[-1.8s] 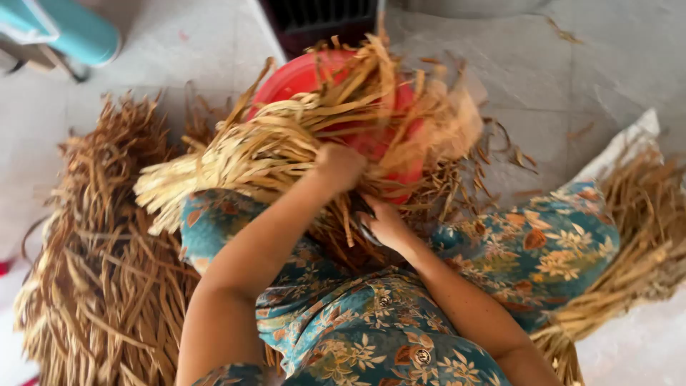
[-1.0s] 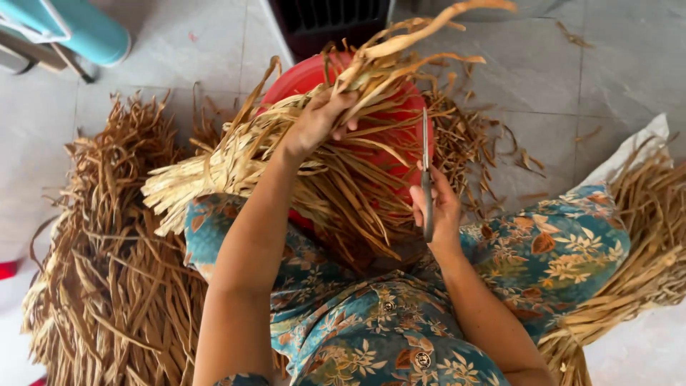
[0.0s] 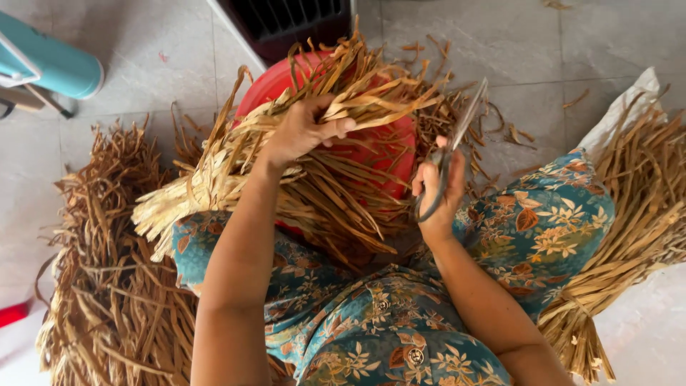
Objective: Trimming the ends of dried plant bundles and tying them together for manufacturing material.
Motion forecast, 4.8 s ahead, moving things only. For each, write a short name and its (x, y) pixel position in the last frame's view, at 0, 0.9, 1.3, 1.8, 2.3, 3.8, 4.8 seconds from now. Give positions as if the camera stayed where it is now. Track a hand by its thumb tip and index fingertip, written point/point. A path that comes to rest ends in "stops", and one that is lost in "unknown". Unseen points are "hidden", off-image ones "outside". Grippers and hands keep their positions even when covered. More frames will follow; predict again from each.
pale tied bundle of dried stalks: (270, 166) (279, 163) (281, 163) (282, 164) (287, 165) (285, 167) (281, 167)
metal scissors with dark handles: (447, 153) (396, 171) (444, 166) (392, 169) (413, 160) (388, 181) (399, 174)
left hand: (351, 121)/(344, 120) (354, 119)/(343, 97) (325, 100)/(321, 94) (301, 80)/(309, 78) (319, 91)/(324, 102) (308, 85)/(320, 101) (336, 107)/(333, 110)
right hand: (430, 165)/(438, 141) (378, 191)/(390, 156) (425, 178)/(431, 154) (384, 183)/(381, 157) (397, 171)/(397, 151) (376, 191)/(372, 171) (382, 193)/(386, 167)

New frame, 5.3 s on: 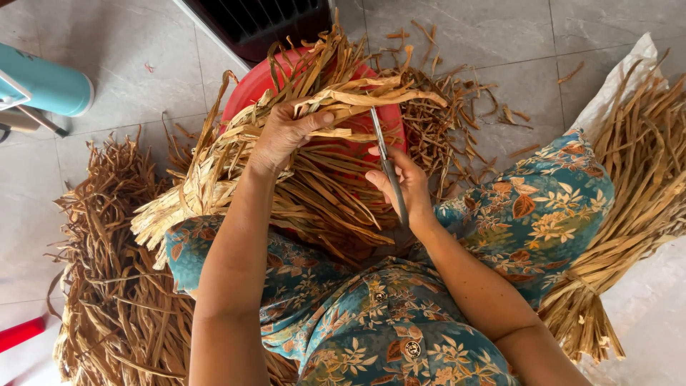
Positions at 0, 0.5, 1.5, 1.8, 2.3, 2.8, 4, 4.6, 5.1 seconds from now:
metal scissors with dark handles: (387, 164) (389, 163) (427, 142) (409, 162) (399, 152) (423, 145) (355, 202) (365, 186) (387, 164)
left hand: (330, 117)/(330, 105) (332, 111)/(334, 115) (331, 126)/(334, 116) (255, 78)/(270, 74) (258, 82)/(274, 87) (276, 89)/(285, 89) (326, 128)/(330, 112) (339, 138)/(347, 124) (329, 106)/(336, 100)
right hand: (369, 173)/(373, 150) (371, 178)/(377, 154) (412, 152)/(409, 133) (397, 172)/(390, 155) (386, 160)/(383, 143) (402, 156)/(408, 134) (353, 211)/(351, 180) (361, 200)/(359, 178) (377, 189)/(384, 161)

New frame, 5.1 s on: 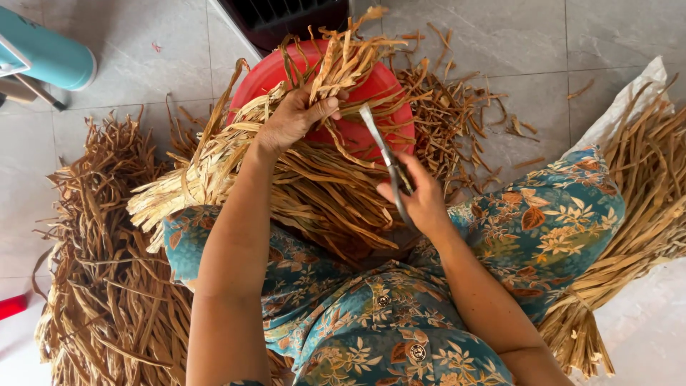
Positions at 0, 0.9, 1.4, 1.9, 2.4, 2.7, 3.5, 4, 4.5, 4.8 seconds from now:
metal scissors with dark handles: (391, 165) (416, 138) (375, 169) (376, 179) (396, 150) (367, 168) (371, 162) (368, 162) (364, 157) (365, 157)
left hand: (340, 103)/(346, 99) (346, 129)/(343, 124) (332, 116)/(333, 107) (311, 93)/(319, 84) (334, 124)/(328, 106) (315, 100)/(313, 92) (318, 110)/(318, 94) (316, 101)/(317, 91) (329, 114)/(325, 103) (326, 108)/(324, 106)
right hand: (380, 190)/(389, 162) (401, 152)/(401, 134) (357, 189)/(371, 160) (362, 194)/(370, 166) (380, 163)/(378, 153) (365, 172)/(354, 167) (356, 184)/(364, 158) (353, 178)/(365, 155) (346, 173)/(358, 146) (349, 173)/(360, 150)

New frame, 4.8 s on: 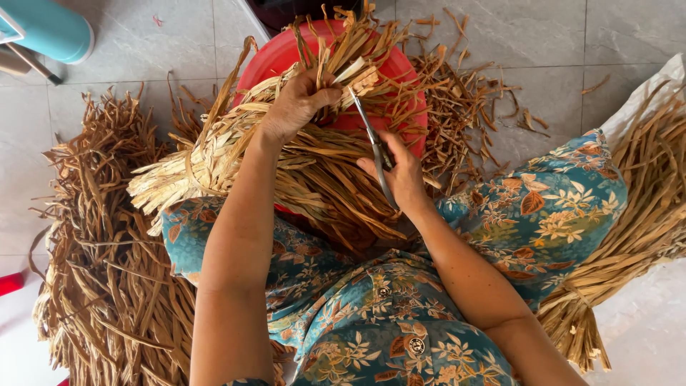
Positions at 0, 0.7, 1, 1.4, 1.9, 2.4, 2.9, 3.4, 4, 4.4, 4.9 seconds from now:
metal scissors with dark handles: (376, 147) (379, 151) (412, 138) (380, 173) (420, 150) (427, 147) (379, 147) (396, 150) (419, 142) (419, 140) (424, 134)
left hand: (339, 94)/(337, 92) (345, 93)/(333, 84) (348, 101)/(338, 91) (345, 117)/(337, 92) (339, 99)/(330, 90) (340, 83)/(339, 88) (349, 90)/(349, 91) (355, 98)/(355, 90) (360, 100)/(360, 103) (356, 117)/(353, 117) (362, 162)/(361, 147)
right hand: (358, 163)/(371, 140) (363, 166)/(368, 144) (392, 148)/(396, 134) (369, 179)/(373, 154) (417, 155)/(414, 152) (413, 158)/(422, 134) (365, 167)/(377, 136) (381, 163)/(386, 134) (398, 151)/(401, 136) (411, 149)/(407, 127) (401, 150)/(416, 120)

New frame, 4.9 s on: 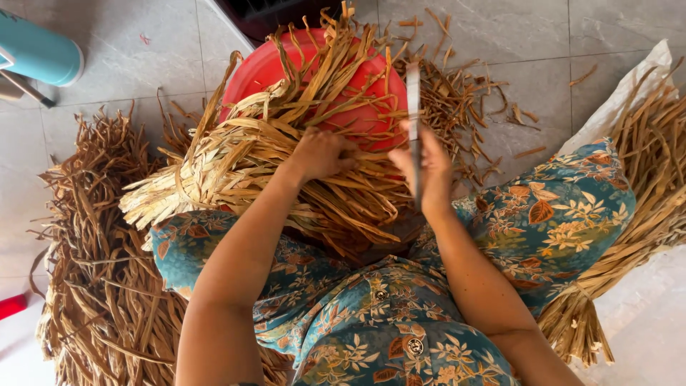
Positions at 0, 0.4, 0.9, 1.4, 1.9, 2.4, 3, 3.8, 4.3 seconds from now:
metal scissors with dark handles: (415, 137) (365, 188) (362, 189) (368, 180) (382, 161) (366, 161) (371, 156) (371, 155) (365, 154)
left hand: (356, 166)/(355, 151) (333, 109)/(308, 66) (304, 79)/(298, 71) (349, 118)/(344, 114) (326, 87)/(338, 87) (334, 86)/(342, 85) (328, 113)/(327, 101) (326, 99)/(326, 98) (336, 106)/(334, 105)
right hand: (393, 153)/(407, 123) (358, 195)/(359, 165) (353, 196)/(355, 165) (355, 189)/(360, 160) (368, 184)/(378, 153) (354, 182)/(367, 149) (357, 177)/(373, 142) (357, 175)/(372, 143) (352, 176)/(367, 142)

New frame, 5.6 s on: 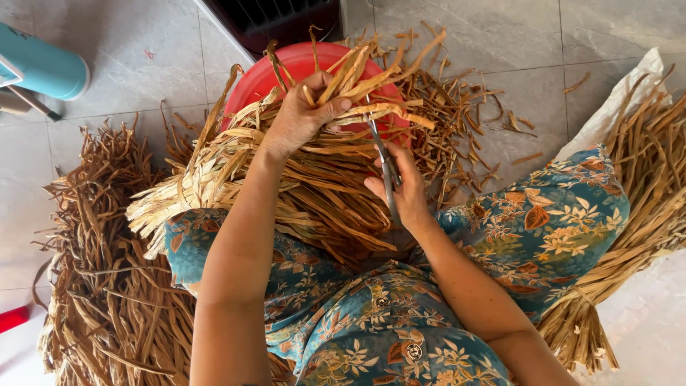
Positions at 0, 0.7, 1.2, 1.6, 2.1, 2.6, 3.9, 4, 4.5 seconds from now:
metal scissors with dark handles: (384, 159) (398, 163) (398, 162) (411, 161) (385, 164) (431, 154) (405, 169) (411, 158) (382, 148)
left hand: (348, 102)/(344, 94) (326, 89)/(328, 89) (329, 107)/(327, 100) (335, 115)/(332, 106) (357, 133)/(352, 123) (349, 128)/(350, 114) (333, 117)/(339, 112) (343, 139)/(351, 132) (367, 194)/(369, 172)
right hand: (365, 180)/(377, 146) (379, 179)/(384, 154) (382, 180)/(384, 151) (391, 174)/(397, 156) (364, 182)/(384, 154) (421, 161)/(414, 148) (386, 182)/(389, 159) (391, 170)/(393, 148) (370, 167)/(380, 135)

